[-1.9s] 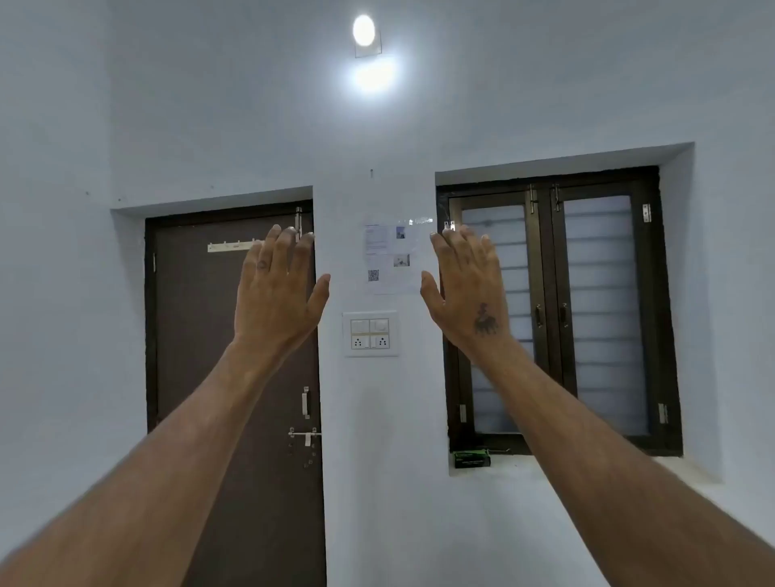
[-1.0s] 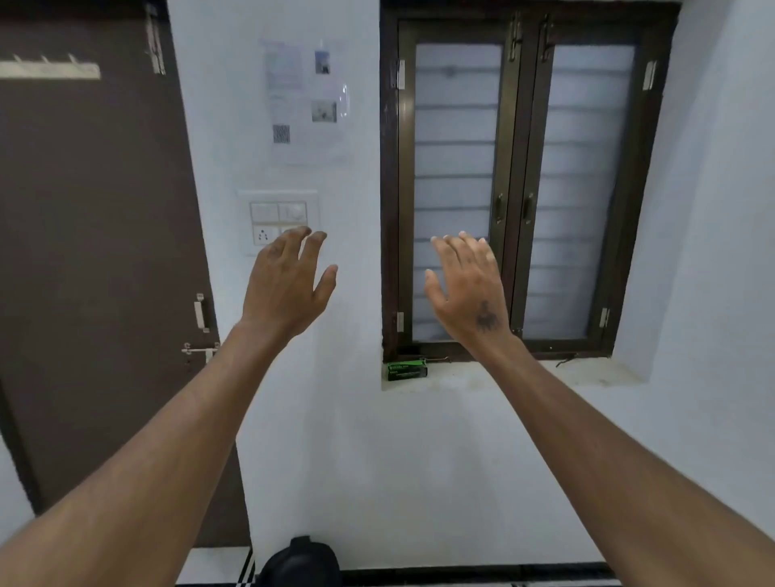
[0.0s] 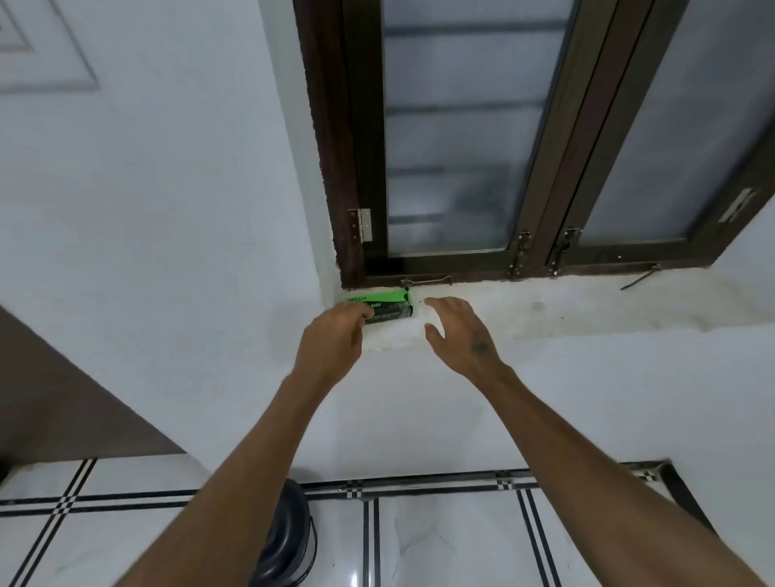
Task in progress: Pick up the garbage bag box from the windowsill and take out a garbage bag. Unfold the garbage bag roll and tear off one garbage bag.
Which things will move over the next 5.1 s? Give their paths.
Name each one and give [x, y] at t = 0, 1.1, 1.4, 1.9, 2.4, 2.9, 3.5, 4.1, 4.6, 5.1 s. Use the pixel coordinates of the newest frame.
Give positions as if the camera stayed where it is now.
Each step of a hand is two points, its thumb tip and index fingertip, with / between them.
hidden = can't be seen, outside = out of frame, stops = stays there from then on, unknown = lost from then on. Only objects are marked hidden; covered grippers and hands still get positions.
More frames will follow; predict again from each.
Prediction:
green and black garbage bag box: [380, 306] [399, 299] [413, 299] [429, 304] [417, 305] [399, 303] [378, 306] stops
black garbage bag roll: hidden hidden hidden hidden [451, 306] [450, 299] [485, 302] [478, 294] [484, 293] [490, 298]
single black garbage bag: hidden hidden hidden hidden hidden hidden hidden hidden [536, 293] [561, 294]
left hand: [357, 322]/[369, 315] [405, 315]/[404, 286] [414, 325]/[417, 291] [426, 327]/[431, 294] [417, 325]/[420, 293] [402, 319]/[402, 291] [478, 296]/[478, 298] [489, 269]/[492, 286] [494, 273]/[494, 286] [493, 275]/[496, 288]
right hand: [429, 325]/[428, 300] [434, 298]/[426, 280] [438, 294]/[435, 292] [455, 296]/[455, 286] [472, 292]/[462, 288] [460, 306]/[457, 287] [495, 298]/[501, 300] [515, 270]/[506, 267] [580, 275]/[573, 280] [625, 263]/[620, 268]

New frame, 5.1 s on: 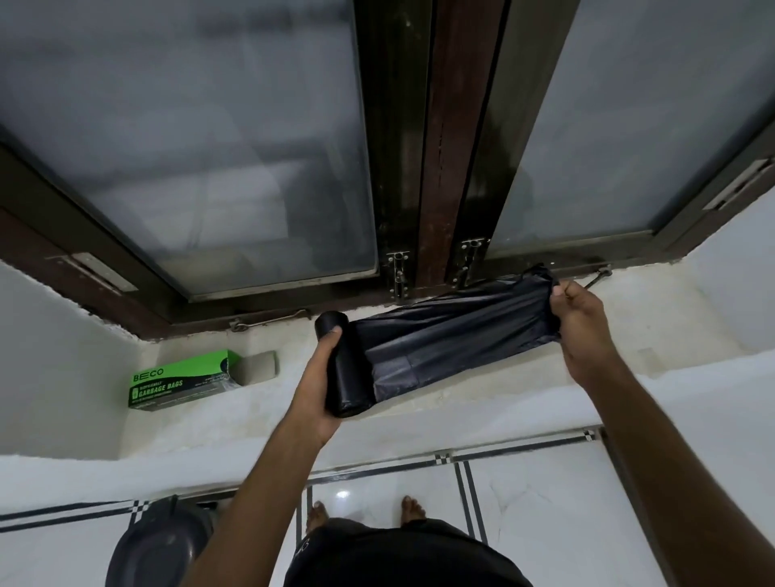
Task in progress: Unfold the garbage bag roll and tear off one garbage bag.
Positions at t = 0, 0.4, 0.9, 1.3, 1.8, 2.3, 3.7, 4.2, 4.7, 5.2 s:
black garbage bag roll: [344, 364] [342, 368] [342, 375] [338, 373] [326, 367] [315, 371] [297, 378] [304, 370] [307, 371] [291, 369]
single black garbage bag: [460, 336] [468, 337] [482, 344] [458, 350] [467, 323] [478, 324] [477, 345] [475, 340] [480, 333] [493, 346]
left hand: [346, 331]/[361, 338] [361, 343]/[360, 349] [358, 346]/[368, 351] [335, 331]/[358, 345] [343, 343]/[343, 345] [328, 346]/[333, 350] [315, 353]/[313, 349] [323, 345]/[315, 340] [325, 347]/[316, 340] [307, 341]/[307, 338]
right hand: [554, 289]/[544, 301] [577, 299]/[574, 289] [370, 348]/[371, 328] [397, 333]/[405, 328] [467, 295]/[475, 287] [398, 338]/[394, 303] [334, 347]/[335, 354] [345, 331]/[350, 339] [365, 322]/[356, 325] [357, 314]/[375, 330]

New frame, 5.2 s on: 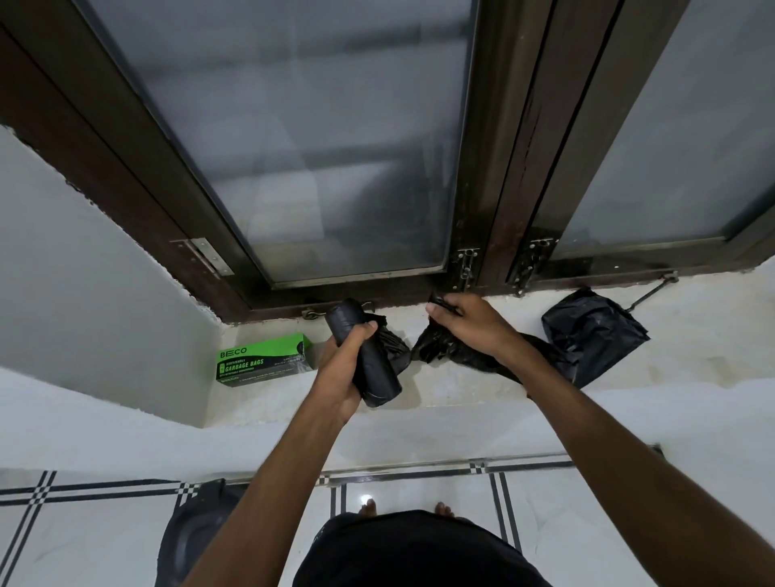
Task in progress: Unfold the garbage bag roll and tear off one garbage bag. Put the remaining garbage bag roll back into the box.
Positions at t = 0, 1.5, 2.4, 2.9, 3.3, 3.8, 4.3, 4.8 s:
green and black garbage bag box: [264, 359] [264, 359] [264, 359] [305, 356] [303, 353] [296, 355] stops
black garbage bag roll: [364, 353] [364, 350] [321, 339] [347, 334] [345, 344] [356, 343] stops
left hand: [382, 328]/[379, 327] [355, 310]/[370, 313] [293, 340]/[283, 324] [280, 377]/[279, 338] [282, 377]/[280, 339] [288, 380]/[283, 339] [292, 381]/[284, 340] [292, 383]/[290, 341]
right hand: [425, 307]/[439, 324] [435, 309]/[435, 291] [347, 335]/[352, 317] [367, 342]/[372, 326] [366, 358]/[370, 338] [384, 360]/[386, 323] [375, 357]/[368, 316] [384, 343]/[376, 325]

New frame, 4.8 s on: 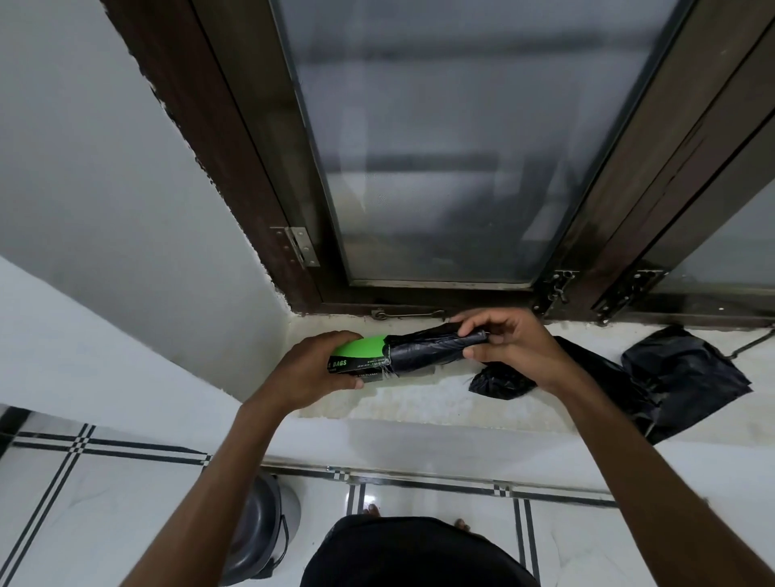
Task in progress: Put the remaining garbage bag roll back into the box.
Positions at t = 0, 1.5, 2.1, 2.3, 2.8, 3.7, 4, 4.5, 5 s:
green and black garbage bag box: [350, 357] [362, 346] [367, 349] [367, 351] stops
left hand: [364, 383]/[363, 340] [369, 369]/[361, 324] [370, 373]/[367, 327] [368, 376]/[365, 331] [363, 383]/[361, 338] [361, 387]/[361, 343] [358, 387]/[359, 341] [360, 389]/[360, 342] [356, 380]/[353, 338]
right hand: [466, 357]/[462, 337] [445, 333]/[442, 312] [394, 349]/[402, 340] [394, 352]/[399, 342] [396, 352]/[392, 335] [394, 360]/[390, 344] [396, 360]/[396, 347] [397, 355]/[400, 343] [392, 362]/[393, 342]

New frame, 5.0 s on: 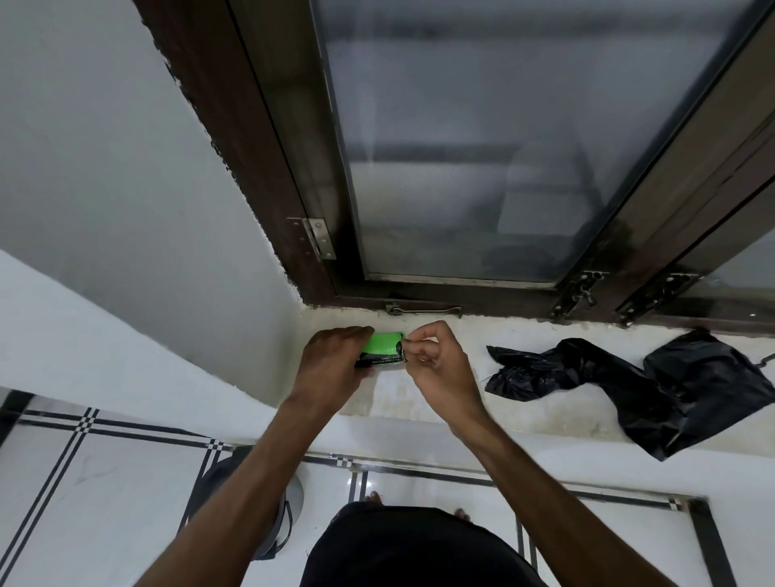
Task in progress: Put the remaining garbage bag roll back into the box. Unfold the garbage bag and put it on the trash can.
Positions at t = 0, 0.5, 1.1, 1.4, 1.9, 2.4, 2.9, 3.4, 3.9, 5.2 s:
green and black garbage bag box: [373, 349] [366, 336] [366, 337] [365, 338] [365, 338] [365, 338] [367, 338] [366, 339] [366, 340] [351, 336]
single black garbage bag: [645, 389] [645, 389] [645, 389] [645, 389] [645, 389] [645, 389] [645, 389] [645, 389] [645, 389] [609, 378]
left hand: [369, 376]/[367, 333] [360, 353]/[362, 304] [367, 353]/[363, 313] [367, 354]/[363, 313] [367, 354]/[362, 312] [367, 355]/[362, 314] [367, 356]/[363, 316] [366, 357]/[360, 319] [366, 359]/[361, 320] [536, 390]/[527, 346]
right hand: [408, 359]/[409, 339] [404, 344]/[413, 314] [398, 343]/[393, 323] [402, 337]/[401, 329] [409, 330]/[406, 328] [399, 336]/[400, 328] [396, 343]/[398, 331] [396, 340]/[396, 332] [397, 337]/[399, 320] [668, 364]/[665, 347]

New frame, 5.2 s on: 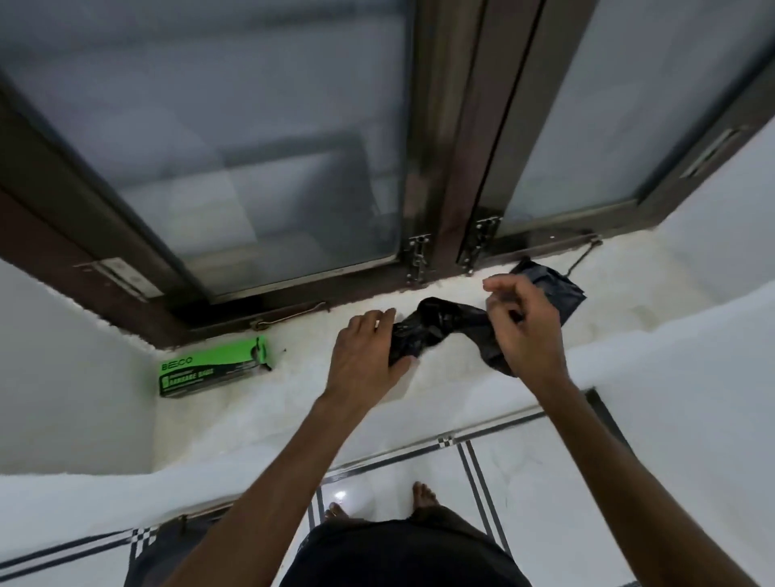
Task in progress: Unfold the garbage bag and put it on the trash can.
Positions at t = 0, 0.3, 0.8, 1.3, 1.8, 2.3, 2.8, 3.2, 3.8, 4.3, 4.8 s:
single black garbage bag: [470, 323] [482, 340] [425, 459] outside outside outside outside outside outside outside outside
left hand: [408, 356]/[392, 319] [381, 356]/[381, 352] [278, 478]/[299, 468] outside outside outside outside outside outside outside outside
right hand: [490, 299]/[485, 285] [502, 369]/[504, 349] [560, 427]/[549, 419] outside outside outside outside outside outside outside outside

